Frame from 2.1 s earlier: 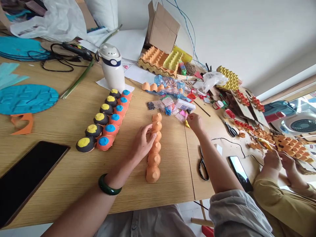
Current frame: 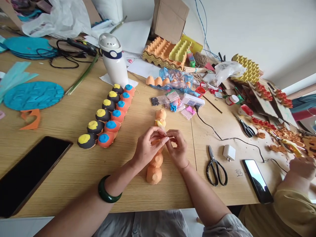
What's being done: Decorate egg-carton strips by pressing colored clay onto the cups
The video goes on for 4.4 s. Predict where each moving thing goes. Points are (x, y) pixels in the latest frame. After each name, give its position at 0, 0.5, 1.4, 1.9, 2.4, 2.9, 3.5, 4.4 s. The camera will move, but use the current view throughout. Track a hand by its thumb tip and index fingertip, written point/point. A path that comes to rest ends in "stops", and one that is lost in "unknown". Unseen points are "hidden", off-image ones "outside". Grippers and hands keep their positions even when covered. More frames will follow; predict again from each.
clear bag of yellow clay: (159, 126) (160, 127) (162, 130) (162, 132) (165, 137) (157, 136) (157, 137) (159, 138)
left hand: (168, 138)/(163, 134) (163, 134)/(163, 134) (162, 140)/(161, 146) (164, 141)/(163, 148) (159, 129)/(158, 133) (153, 125)/(147, 137) (153, 125)/(148, 138) (158, 129)/(152, 142)
right hand: (165, 138)/(165, 137) (164, 137)/(165, 135) (170, 136)/(169, 138) (171, 138)/(165, 129) (168, 135)/(163, 135) (165, 138)/(166, 136) (157, 143)/(156, 134) (157, 144)/(158, 138)

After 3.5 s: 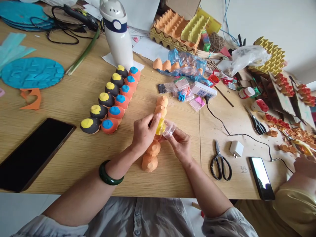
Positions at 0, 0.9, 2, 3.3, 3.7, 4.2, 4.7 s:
clear bag of yellow clay: (164, 127) (167, 129) (168, 131) (157, 119) (156, 118) (156, 117) (163, 125)
small piece of yellow clay: hidden hidden hidden (174, 125) (183, 122) (183, 122) hidden
left hand: (160, 114)/(155, 127) (166, 118)/(158, 132) (166, 118)/(157, 134) (146, 102)/(141, 121) (145, 101)/(141, 120) (145, 100)/(142, 119) (156, 110)/(150, 128)
right hand: (164, 134)/(162, 124) (163, 134)/(164, 129) (167, 134)/(169, 133) (178, 122)/(175, 126) (187, 118)/(182, 119) (184, 117)/(179, 120) (171, 128)/(168, 133)

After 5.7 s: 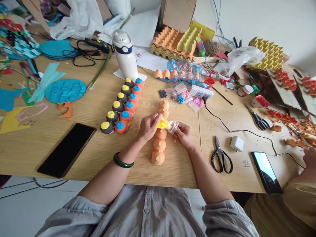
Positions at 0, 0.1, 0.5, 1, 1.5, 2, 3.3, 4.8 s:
left hand: (161, 114)/(162, 123) (163, 115)/(161, 124) (166, 119)/(167, 120) (163, 118)/(166, 119) (162, 117)/(165, 117) (163, 119)/(167, 118) (160, 114)/(158, 125) (164, 120)/(162, 126)
right hand: (172, 125)/(173, 132) (173, 124)/(173, 131) (172, 124)/(172, 130) (169, 128)/(169, 131) (168, 129)/(166, 133) (166, 129)/(168, 135) (173, 123)/(173, 135) (163, 137)/(167, 139)

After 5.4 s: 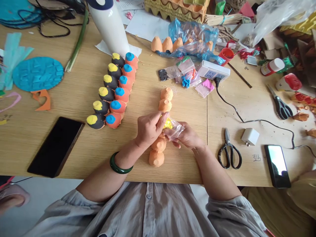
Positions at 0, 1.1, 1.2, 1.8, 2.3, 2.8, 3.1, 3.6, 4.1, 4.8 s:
clear bag of yellow clay: (172, 126) (172, 127) (172, 128) (170, 124) (169, 123) (169, 123) (169, 123) (169, 124) (167, 120) (163, 115)
small piece of yellow clay: hidden hidden hidden hidden hidden hidden hidden hidden (180, 125) (189, 113)
left hand: (167, 113)/(162, 123) (167, 113)/(159, 125) (169, 114)/(161, 125) (164, 109)/(157, 122) (163, 108)/(157, 122) (162, 108)/(155, 122) (163, 108)/(156, 122) (165, 110)/(157, 124) (160, 105)/(153, 120) (154, 102)/(151, 117)
right hand: (162, 135)/(168, 136) (164, 136)/(168, 136) (163, 137)/(170, 136) (167, 131)/(172, 136) (169, 125)/(172, 132) (172, 125)/(173, 131) (170, 124)/(172, 130) (166, 127)/(174, 131) (176, 119)/(173, 120) (186, 117)/(185, 109)

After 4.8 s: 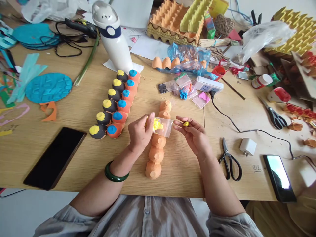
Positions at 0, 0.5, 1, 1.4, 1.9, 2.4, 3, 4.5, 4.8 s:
small piece of yellow clay: (186, 124) (175, 127) (174, 131) (173, 136) (172, 129) hidden hidden hidden hidden
left hand: (154, 113)/(150, 127) (153, 112)/(148, 127) (154, 115)/(151, 126) (154, 114)/(151, 126) (156, 115)/(150, 129) (160, 117)/(155, 129) (167, 120)/(166, 125) stops
right hand: (183, 127)/(182, 120) (172, 129)/(173, 126) (173, 131)/(170, 130) (173, 136)/(166, 134) (170, 131)/(169, 129) (172, 129)/(172, 125) (173, 128)/(174, 127) (174, 128)/(172, 125) (174, 128)/(171, 125)

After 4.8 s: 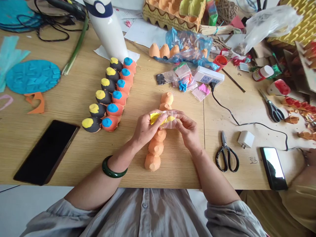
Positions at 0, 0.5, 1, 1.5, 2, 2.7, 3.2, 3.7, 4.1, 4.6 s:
left hand: (167, 114)/(166, 119) (166, 112)/(163, 123) (164, 112)/(162, 120) (167, 114)/(164, 123) (167, 115)/(164, 123) (166, 114)/(163, 122) (165, 112)/(162, 122) (157, 107)/(155, 118) (158, 107)/(155, 118) (163, 112)/(161, 120)
right hand: (173, 120)/(170, 117) (168, 125)/(167, 118) (170, 124)/(168, 118) (169, 123)/(169, 120) (170, 123)/(170, 120) (171, 122)/(171, 119) (170, 123)/(170, 118) (177, 116)/(175, 116) (182, 111)/(178, 115) (176, 118)/(174, 121)

